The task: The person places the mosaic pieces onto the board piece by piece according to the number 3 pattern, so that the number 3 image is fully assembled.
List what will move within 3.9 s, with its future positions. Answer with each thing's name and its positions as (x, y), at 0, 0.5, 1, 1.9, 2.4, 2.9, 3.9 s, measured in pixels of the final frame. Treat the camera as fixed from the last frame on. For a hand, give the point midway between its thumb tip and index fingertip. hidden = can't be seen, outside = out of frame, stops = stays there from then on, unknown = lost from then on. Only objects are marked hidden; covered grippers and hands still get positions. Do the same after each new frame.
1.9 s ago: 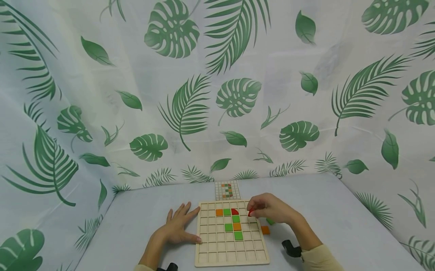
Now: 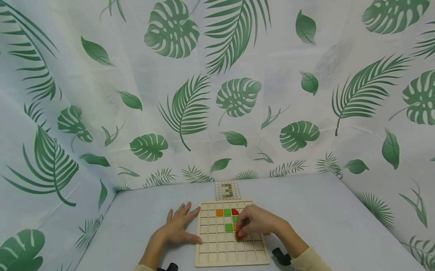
red quarter-circle mosaic tile: (239, 236) (241, 245) stops
right hand: (245, 234) (246, 241) (248, 243) (247, 244) (248, 243) (246, 222) (261, 207)

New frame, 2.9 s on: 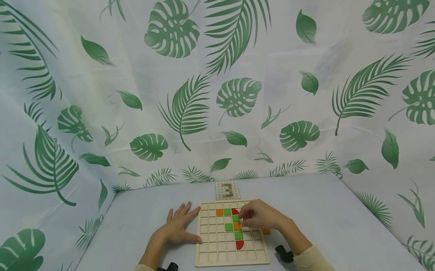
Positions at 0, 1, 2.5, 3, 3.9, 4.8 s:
green square mosaic tile: (271, 219) (271, 219) (270, 219) (257, 213) (236, 222) (230, 241)
right hand: (246, 222) (261, 207) (277, 220) (262, 214) (240, 219) (234, 239)

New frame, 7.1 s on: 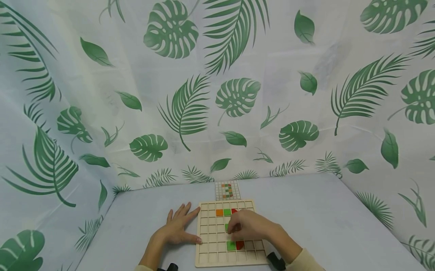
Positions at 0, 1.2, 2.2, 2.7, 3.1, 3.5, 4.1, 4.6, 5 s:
orange square mosaic tile: hidden (266, 230) (266, 230) (264, 229) (264, 228) (261, 220) (246, 212) (237, 210) (232, 216)
right hand: (236, 236) (253, 214) (269, 224) (272, 229) (272, 228) (268, 218) (252, 210) (243, 210) (238, 214)

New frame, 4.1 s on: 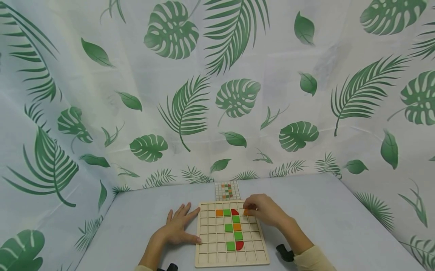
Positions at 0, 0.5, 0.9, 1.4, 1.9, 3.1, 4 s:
orange square mosaic tile: (246, 212) (237, 210) (232, 216) (224, 224) (222, 229) (221, 246) (221, 247)
right hand: (252, 210) (243, 210) (238, 214) (230, 223) (227, 227) (226, 244) (227, 248)

